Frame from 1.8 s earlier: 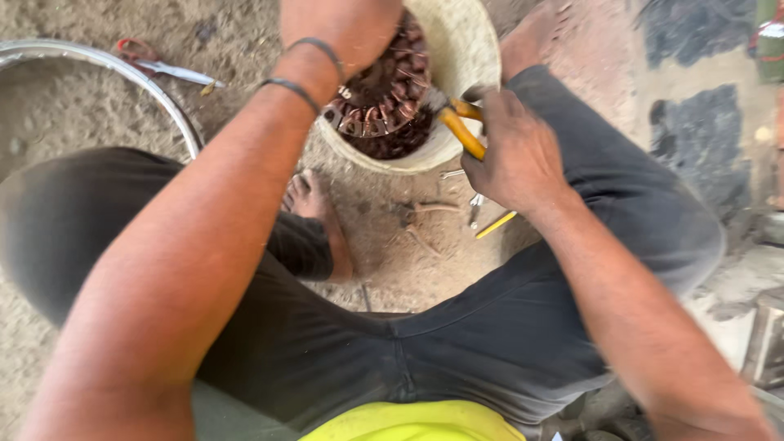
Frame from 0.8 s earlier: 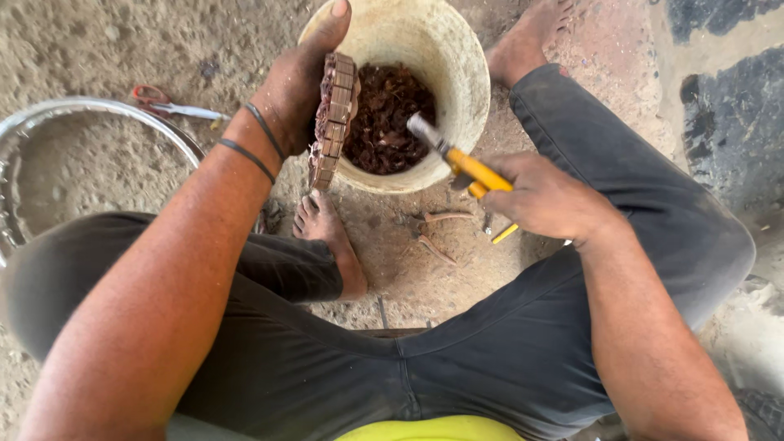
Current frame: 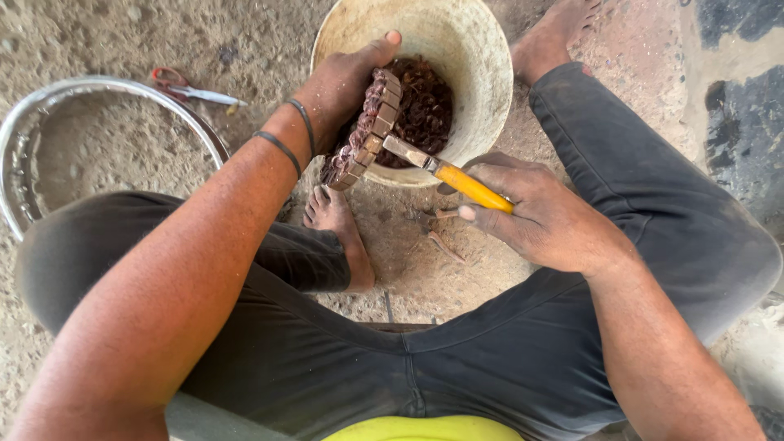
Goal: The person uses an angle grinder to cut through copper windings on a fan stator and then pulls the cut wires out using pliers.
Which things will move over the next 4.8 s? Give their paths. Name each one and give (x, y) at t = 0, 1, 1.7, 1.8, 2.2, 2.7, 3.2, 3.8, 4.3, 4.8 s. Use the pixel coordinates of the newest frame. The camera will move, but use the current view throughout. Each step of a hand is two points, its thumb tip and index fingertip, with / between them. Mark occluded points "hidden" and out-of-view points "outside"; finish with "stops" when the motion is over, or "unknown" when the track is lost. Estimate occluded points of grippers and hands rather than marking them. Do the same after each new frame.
fan stator with copper windings: (365, 130) (389, 212) (378, 118) (382, 123) (361, 157) (365, 99) (399, 121) (389, 100) (388, 132) (382, 182)
yellow-handled pliers: (446, 173) (407, 276) (423, 185) (421, 175) (421, 221) (435, 132) (437, 123) (463, 137) (452, 173) (428, 206)
left hand: (394, 43)/(385, 91) (487, 152)/(450, 216) (323, 10)/(376, 55) (301, 20)/(361, 50) (419, 59)/(401, 155) (301, 8)/(382, 39) (338, 44)/(404, 58) (362, 2)/(356, 8) (400, 40)/(386, 101) (423, 98)/(441, 152)
right hand: (456, 214)/(455, 196) (430, 311)/(406, 317) (412, 203)/(410, 196) (409, 192)/(408, 180) (432, 251)/(413, 256) (433, 175)/(436, 145) (435, 169)/(442, 117) (454, 202)/(457, 163) (452, 248)/(444, 189) (446, 294)/(419, 254)

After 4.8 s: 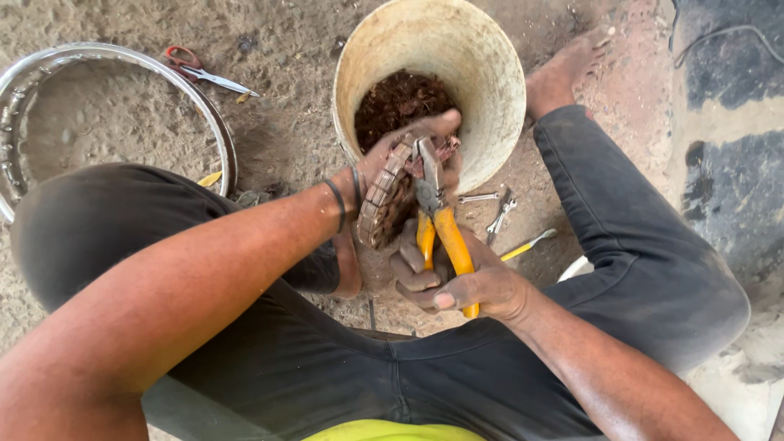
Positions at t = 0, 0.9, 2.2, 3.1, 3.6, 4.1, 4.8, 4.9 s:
fan stator with copper windings: (392, 190) (375, 141) (374, 138) (377, 158) (387, 142) (381, 153) (409, 98) (402, 97)
yellow-handled pliers: (439, 218) (476, 154) (445, 188) (435, 210) (474, 156) (460, 193) (431, 189) (438, 179)
left hand: (444, 115)/(452, 169) (403, 40)/(409, 126) (420, 59)/(390, 113) (427, 78)/(388, 115) (398, 61)/(372, 102) (404, 46)/(378, 110) outside/(400, 35) outside/(408, 49)
right hand: (448, 305)/(423, 264) (466, 220)/(448, 189) (453, 236)/(444, 211) (429, 249)/(430, 231) (488, 192)/(507, 157) (455, 230)/(475, 205) (408, 246)/(402, 232) (413, 238)/(414, 213)

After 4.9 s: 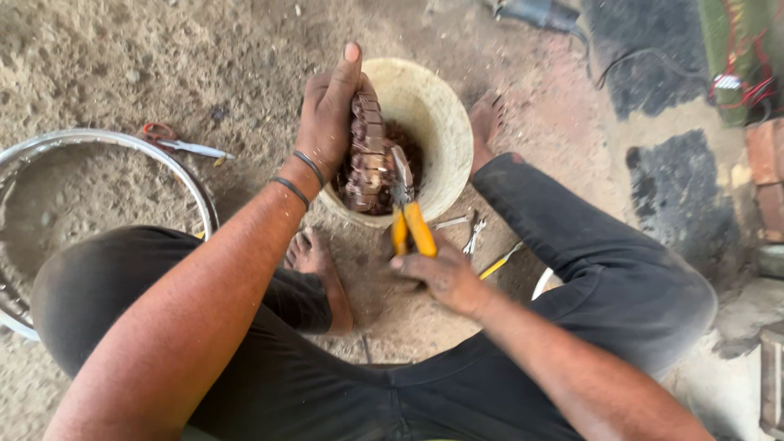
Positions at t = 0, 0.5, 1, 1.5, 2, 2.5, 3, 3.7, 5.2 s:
fan stator with copper windings: (366, 145) (352, 164) (345, 144) (369, 174) (356, 177) (354, 169) (370, 161) (393, 116) (343, 108)
yellow-handled pliers: (408, 211) (435, 185) (410, 226) (419, 247) (409, 219) (427, 182) (413, 202) (452, 212) (432, 199)
left hand: (353, 54)/(366, 104) (350, 76)/(350, 114) (314, 64)/(328, 102) (378, 104)/(360, 127) (371, 87)/(341, 128) (342, 85)/(334, 131) (342, 80)/(329, 124) (379, 112)/(394, 77) (313, 80)/(312, 89)
right hand: (393, 266)/(392, 244) (443, 216)/(460, 204) (431, 267)/(402, 246) (454, 285)/(418, 275) (401, 269)/(410, 248) (425, 217)/(445, 205) (417, 258)/(405, 240) (461, 256)/(430, 229) (453, 246)/(442, 217)

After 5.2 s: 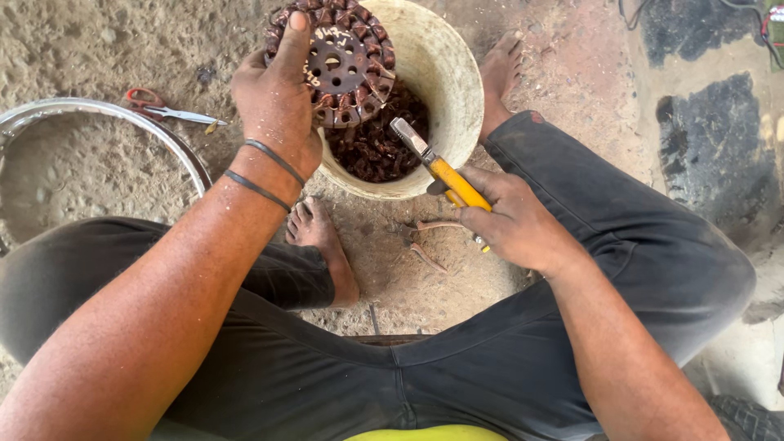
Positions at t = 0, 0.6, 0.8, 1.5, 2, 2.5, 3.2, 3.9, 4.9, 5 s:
fan stator with copper windings: (333, 61) (336, 60) (335, 57) (327, 53) (375, 67) (403, 64) (322, 49) (362, 70) (376, 121) (376, 123)
yellow-handled pliers: (437, 164) (424, 160) (436, 160) (461, 159) (421, 159) (419, 166) (425, 164) (439, 150) (445, 173) (445, 174)
left hand: (294, 28)/(298, 41) (292, 26)/(302, 41) (295, 13)/(304, 42) (290, 4)/(288, 23) (364, 35)/(340, 14) (407, 75)/(376, 63) (272, 4)/(281, 27) (316, 21)/(340, 26) (381, 68)/(385, 96) (385, 72)/(384, 96)
right hand: (460, 216)/(449, 183) (451, 208)/(451, 200) (461, 211)/(459, 190) (485, 201)/(481, 176) (443, 208)/(432, 194) (422, 199)/(440, 216) (429, 201)/(438, 191) (437, 202)/(430, 179) (458, 214)/(450, 188) (453, 217)/(449, 196)

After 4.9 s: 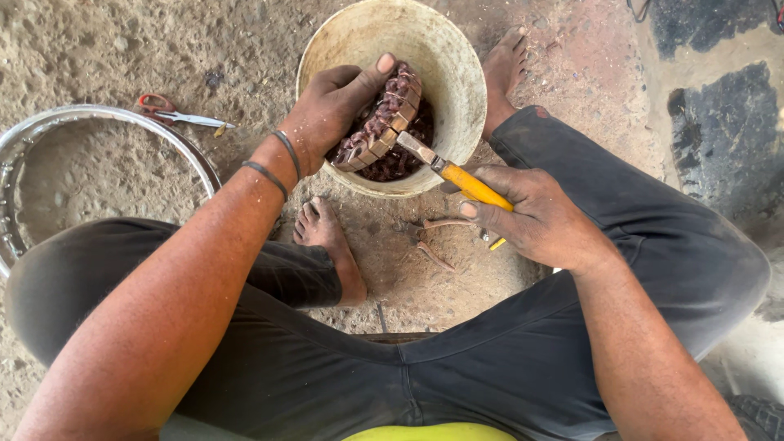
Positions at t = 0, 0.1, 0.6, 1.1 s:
yellow-handled pliers: (448, 169) (449, 170) (434, 189) (434, 166)
left hand: (383, 66)/(389, 94) (387, 70)/(388, 95) (390, 82)/(394, 103) (383, 61)/(387, 75)
right hand: (462, 210)/(455, 184) (457, 213)/(454, 192) (432, 230)/(432, 194) (446, 194)/(452, 164)

